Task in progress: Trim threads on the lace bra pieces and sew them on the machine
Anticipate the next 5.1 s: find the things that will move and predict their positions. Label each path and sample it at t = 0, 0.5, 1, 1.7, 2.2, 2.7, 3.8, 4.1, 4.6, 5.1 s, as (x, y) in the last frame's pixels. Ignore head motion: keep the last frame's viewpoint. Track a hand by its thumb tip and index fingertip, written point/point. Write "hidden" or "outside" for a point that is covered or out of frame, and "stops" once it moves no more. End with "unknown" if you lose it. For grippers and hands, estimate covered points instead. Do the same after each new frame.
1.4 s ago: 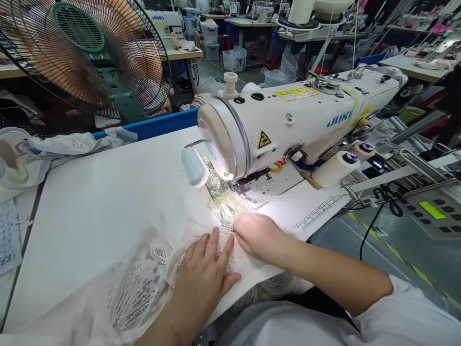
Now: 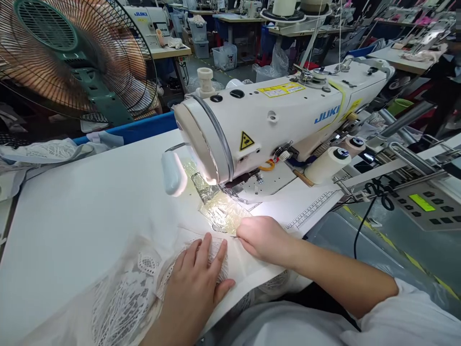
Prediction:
white lace bra: (154, 296) (154, 295) (154, 291) (131, 293) (134, 292) (135, 290) stops
small black thread snips: (237, 235) (227, 234) (234, 239) (243, 254) (218, 244) (231, 240) (217, 241) (221, 241) (223, 241) (243, 241)
left hand: (223, 276)/(225, 245) (223, 273)/(225, 244) (222, 274)/(223, 244) (205, 277)/(216, 252) (230, 280)/(224, 258) (232, 277)/(228, 251) (229, 276)/(225, 252) (229, 276)/(226, 251) (227, 274)/(227, 251) (228, 275)/(231, 253)
right hand: (242, 238)/(243, 242) (235, 238)/(234, 242) (241, 239)/(241, 244) (246, 257)/(238, 256) (225, 244)/(226, 250) (237, 243)/(238, 249) (224, 243)/(225, 249) (231, 245)/(230, 251) (230, 244)/(231, 250) (248, 242)/(246, 247)

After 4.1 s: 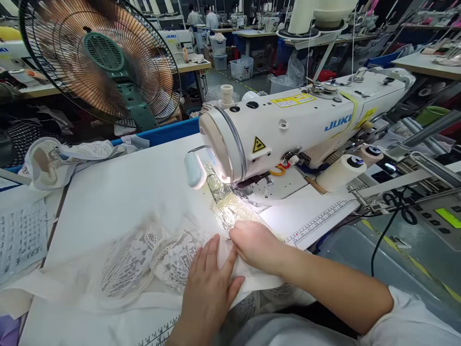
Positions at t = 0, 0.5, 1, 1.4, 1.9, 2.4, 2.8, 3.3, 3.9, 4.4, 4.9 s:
white lace bra: (153, 267) (153, 268) (156, 266) (156, 265) (160, 263) (159, 263) (160, 261) (163, 258) (166, 259) stops
small black thread snips: (230, 237) (232, 238) (251, 239) (246, 240) (256, 238) (261, 239) (255, 239) (267, 238) (253, 239) (262, 238) (278, 235)
left hand: (236, 272)/(235, 248) (234, 270)/(236, 247) (235, 270)/(239, 249) (254, 272)/(249, 248) (252, 272)/(251, 247) (252, 271)/(250, 246) (263, 270)/(257, 249) (267, 270)/(260, 247) (268, 268)/(261, 249) (267, 269)/(263, 246) (265, 267)/(264, 246)
right hand: (239, 243)/(239, 248) (238, 242)/(239, 247) (256, 241)/(254, 246) (251, 241)/(252, 247) (262, 241)/(262, 248) (267, 241)/(269, 248) (262, 241)/(264, 247) (275, 240)/(275, 247) (259, 242)/(262, 247) (270, 240)/(270, 246) (283, 236)/(284, 242)

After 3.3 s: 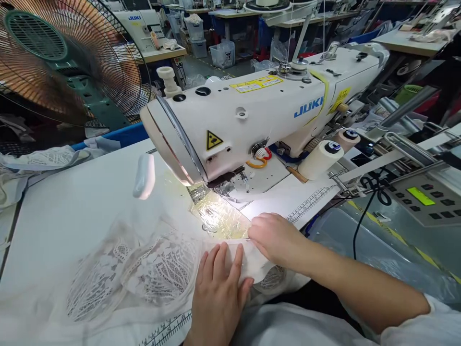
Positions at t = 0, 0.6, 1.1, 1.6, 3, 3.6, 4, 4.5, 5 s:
white lace bra: (127, 279) (131, 279) (131, 277) (131, 276) (134, 274) (139, 267) (148, 273) (153, 270) (155, 265)
small black thread snips: (248, 237) (234, 240) (243, 237) (258, 233) (247, 239) (251, 239) (274, 229) (260, 236) (276, 231)
left hand: (247, 272)/(241, 247) (249, 269)/(243, 248) (248, 269)/(244, 246) (246, 268)/(244, 246) (258, 265)/(253, 246) (258, 266)/(255, 244) (264, 262)/(258, 243) (280, 263)/(268, 244) (278, 259)/(269, 241)
right hand: (255, 239)/(256, 245) (240, 242)/(243, 247) (250, 239)/(251, 245) (263, 233)/(264, 239) (255, 240)/(257, 246) (258, 240)/(260, 244) (280, 231)/(280, 236) (266, 238)/(265, 242) (283, 232)/(282, 238)

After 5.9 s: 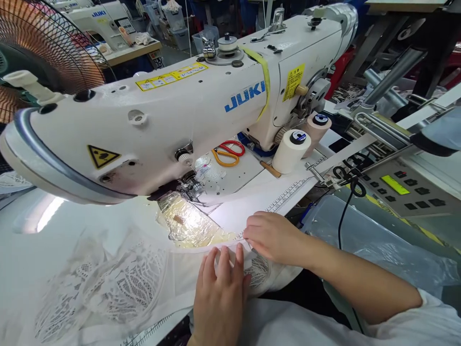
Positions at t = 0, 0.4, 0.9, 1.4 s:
white lace bra: (92, 290) (97, 288) (99, 284) (99, 283)

